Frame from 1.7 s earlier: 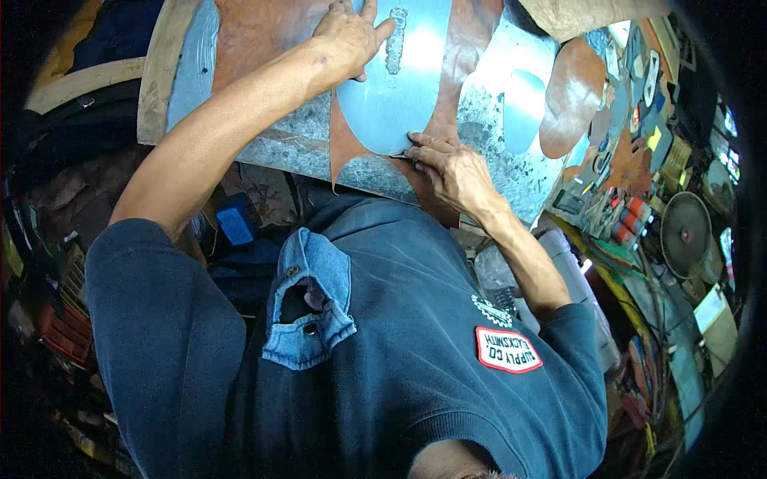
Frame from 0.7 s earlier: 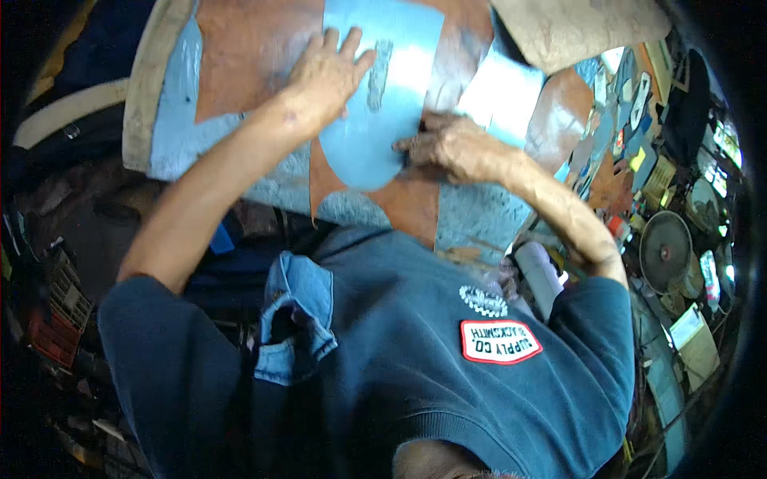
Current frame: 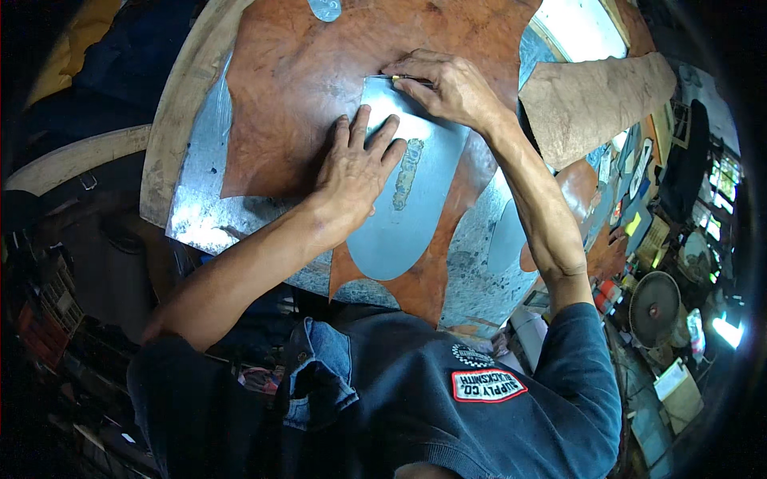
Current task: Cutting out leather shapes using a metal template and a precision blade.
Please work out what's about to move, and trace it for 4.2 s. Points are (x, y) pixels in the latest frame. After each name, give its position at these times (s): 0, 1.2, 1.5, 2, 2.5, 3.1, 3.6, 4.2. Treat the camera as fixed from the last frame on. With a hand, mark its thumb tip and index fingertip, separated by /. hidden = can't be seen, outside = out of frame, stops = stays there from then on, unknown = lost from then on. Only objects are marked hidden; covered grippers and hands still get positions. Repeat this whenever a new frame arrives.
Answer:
precision knife with brass collar: (400, 79) (424, 89) (463, 108) (485, 126) (490, 129) (470, 131) (457, 161) (409, 268)
right hand: (401, 85)/(393, 71) (433, 94)/(421, 79) (471, 110)/(459, 96) (490, 130)/(485, 114) (490, 138)/(492, 122) (471, 138)/(477, 125) (457, 170)/(462, 156) (407, 275)/(418, 260)

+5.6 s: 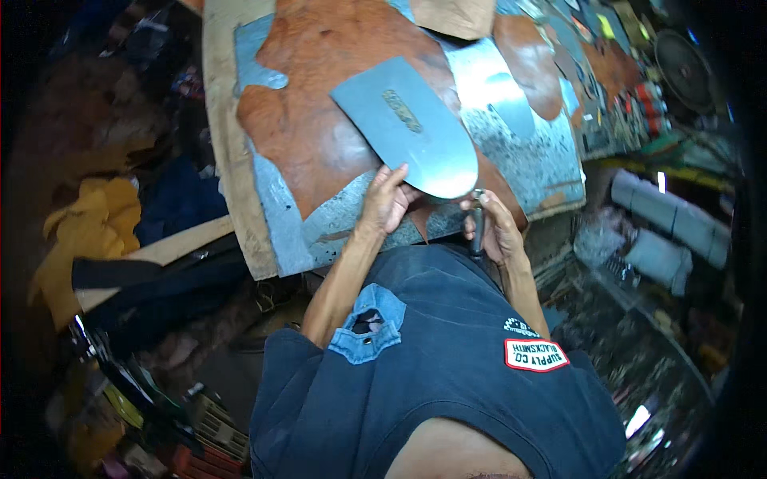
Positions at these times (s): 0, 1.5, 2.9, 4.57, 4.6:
precision knife with brass collar: (477, 216) (537, 61) (538, 177) (467, 210) (466, 210)
large rounded metal template: (405, 125) (458, 104) stops
large irregular brown leather hide: (318, 72) (318, 72) (360, 22) (311, 130) (311, 130)
left hand: (399, 163)/(410, 158) (448, 43)/(429, 22) (422, 62)/(405, 57) (449, 194)/(458, 182) (449, 193)/(458, 182)
right hand: (482, 197)/(470, 192) (537, 66)/(535, 66) (530, 173)/(523, 168) (466, 213)/(468, 199) (466, 213)/(468, 199)

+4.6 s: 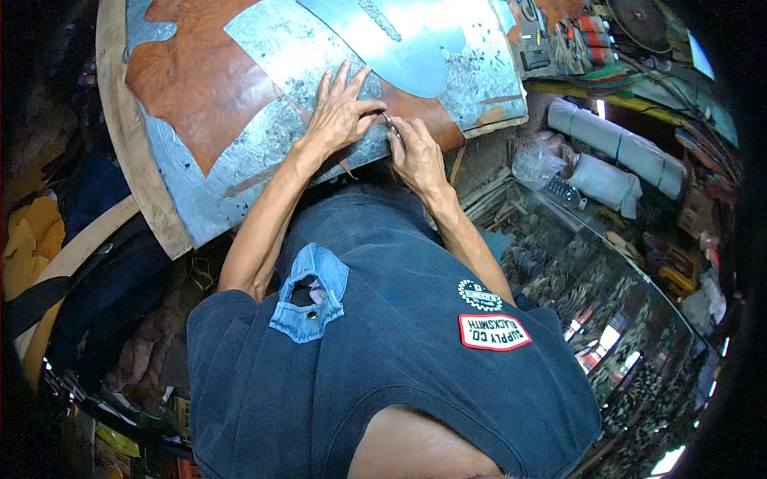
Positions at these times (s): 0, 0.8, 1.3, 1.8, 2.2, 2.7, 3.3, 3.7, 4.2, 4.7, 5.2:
precision knife with brass collar: (393, 132) (398, 105) (302, 83) (297, 87) (301, 81) (372, 44) (430, 70) (441, 69) (459, 56) (460, 57) (512, 94)
large rounded metal template: (383, 29) (383, 29) (383, 29) (383, 29) (383, 29) (383, 29) (383, 29) (383, 29) (373, 18) (385, 18) (465, 36)
left hand: (372, 117)/(381, 103) (314, 155)/(311, 144) (290, 122)/(275, 117) (283, 105)/(265, 95) (281, 107)/(264, 96) (327, 147)/(285, 115) (392, 123)/(380, 76) (394, 124)/(373, 73) (383, 96)/(360, 54) (385, 98)/(364, 57) (397, 86)/(377, 45)
right hand: (393, 135)/(394, 119) (396, 109)/(394, 93) (306, 85)/(295, 78) (307, 85)/(293, 81) (308, 81)/(300, 79) (363, 54)/(361, 37) (419, 68)/(444, 50) (423, 49)/(423, 62) (453, 27)/(449, 35) (446, 42)/(442, 42) (507, 72)/(504, 71)

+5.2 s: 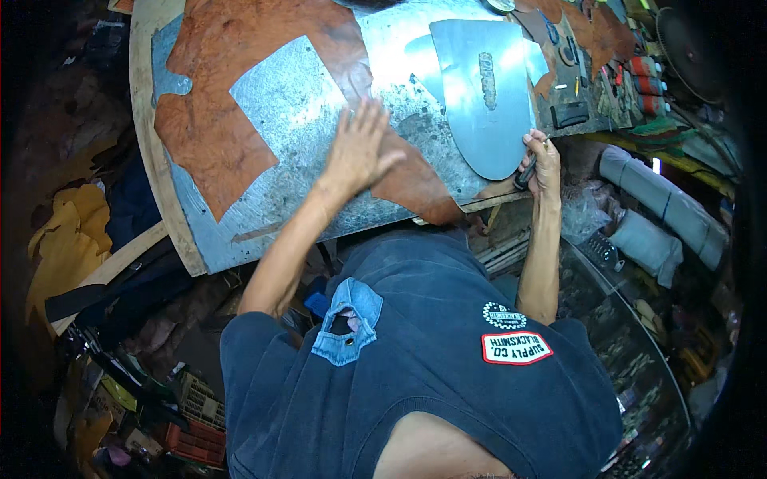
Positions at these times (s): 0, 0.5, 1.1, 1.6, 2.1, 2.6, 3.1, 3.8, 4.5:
precision knife with brass collar: (531, 162) (507, 137) (356, 84) (369, 90) (397, 165) (397, 140) (379, 149) (406, 131) (490, 168)
large rounded metal template: (484, 91) (472, 81) stops
tapered brown leather offcut: (415, 186) (392, 178) (392, 178) (392, 178) (392, 178) (392, 178) (392, 178) (415, 185) (472, 193)
left hand: (400, 151)/(383, 104) (231, 164)/(207, 157) (349, 95)/(338, 73) (343, 91)/(336, 75) (340, 93)/(331, 78) (354, 53)/(327, 23) (361, 54)/(322, 17) (361, 52)/(323, 14) (341, 54)/(312, 19)
right hand: (528, 135)/(526, 132) (490, 129)/(496, 119) (369, 94)/(360, 78) (380, 94)/(371, 85) (395, 176)/(407, 152) (386, 153)/(408, 132) (374, 158)/(393, 122) (410, 137)/(414, 137) (475, 167)/(475, 160)

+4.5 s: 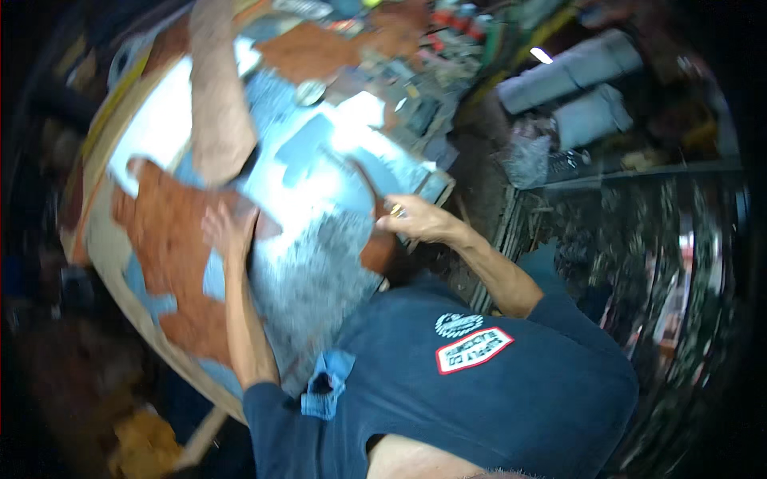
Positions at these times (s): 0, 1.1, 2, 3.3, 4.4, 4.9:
precision knife with brass collar: (397, 212) (361, 145) (284, 168) (387, 265) (236, 222) (187, 130)
large irregular brown leather hide: (174, 239) (174, 239) (201, 245) (253, 299) (289, 291) (232, 303)
left hand: (259, 208)/(223, 196) (219, 316)/(199, 325) (242, 346)/(229, 335) (300, 410)/(297, 404) (347, 419)/(349, 419) (218, 458)/(212, 451)
right hand: (384, 221)/(385, 215) (338, 142)/(333, 138) (271, 189)/(282, 185) (378, 276)/(384, 271) (238, 226)/(223, 217) (183, 151)/(198, 147)

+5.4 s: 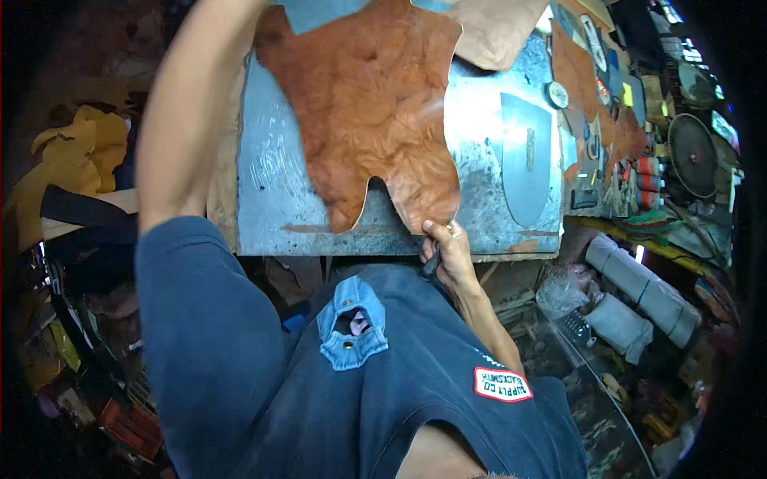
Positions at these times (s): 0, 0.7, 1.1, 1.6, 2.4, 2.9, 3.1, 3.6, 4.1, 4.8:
precision knife with brass collar: (441, 245) (456, 254) (458, 245) (458, 240) (462, 235) (505, 249) (503, 247) (493, 246) (487, 234) (494, 231)
large irregular brown leather hide: (372, 96) (368, 124) (365, 118) (364, 113) (372, 113) (388, 140) (381, 145) (375, 136) (382, 131) (362, 136)
left hand: outside (417, 222)/(413, 188) (414, 223)/(411, 189) (365, 115)/(351, 88) (321, 52)/(319, 46) (329, 94)/(329, 87) (358, 139)/(346, 109) (303, 140)/(272, 112) (234, 103)/(247, 99) (283, 131)/(270, 131)
right hand: (431, 221)/(429, 223) (450, 230)/(446, 228) (442, 232)/(443, 240) (441, 236)/(445, 242) (444, 230)/(446, 241) (493, 239)/(498, 250) (494, 237)/(501, 247) (489, 235)/(494, 246) (481, 225)/(488, 238) (484, 221)/(488, 230)

